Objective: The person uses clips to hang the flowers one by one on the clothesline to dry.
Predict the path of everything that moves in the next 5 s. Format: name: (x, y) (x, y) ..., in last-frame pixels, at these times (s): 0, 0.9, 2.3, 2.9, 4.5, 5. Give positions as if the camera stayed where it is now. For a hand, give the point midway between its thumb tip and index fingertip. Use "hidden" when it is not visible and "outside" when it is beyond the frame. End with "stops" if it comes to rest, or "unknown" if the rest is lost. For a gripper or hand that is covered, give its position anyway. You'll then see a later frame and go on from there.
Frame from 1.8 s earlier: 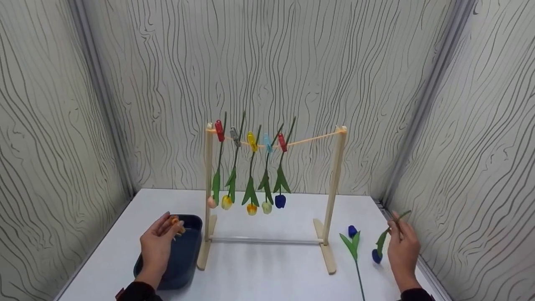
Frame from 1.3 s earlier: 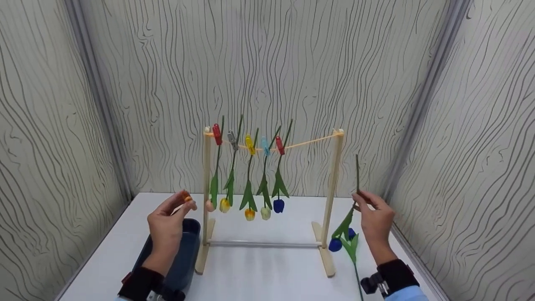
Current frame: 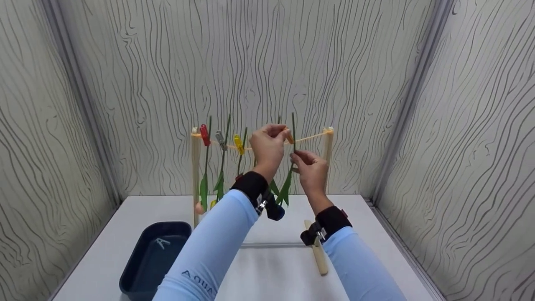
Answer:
gray-blue clothespin: (162, 243) (162, 243) (162, 243) hidden hidden (191, 231)
blue tulip: hidden hidden (346, 258) (346, 258) (341, 266) (342, 237)
left hand: (295, 135) (292, 143) (220, 190) (171, 238) (182, 263) (202, 239)
right hand: (299, 160) (297, 160) (329, 174) (364, 246) (346, 283) (349, 247)

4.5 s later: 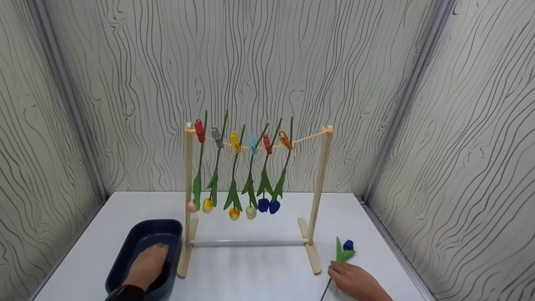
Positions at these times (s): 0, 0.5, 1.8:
gray-blue clothespin: hidden (183, 231) (304, 132)
blue tulip: (336, 267) (339, 239) (307, 164)
left hand: (172, 262) (194, 239) (307, 134)
right hand: (339, 282) (343, 247) (309, 161)

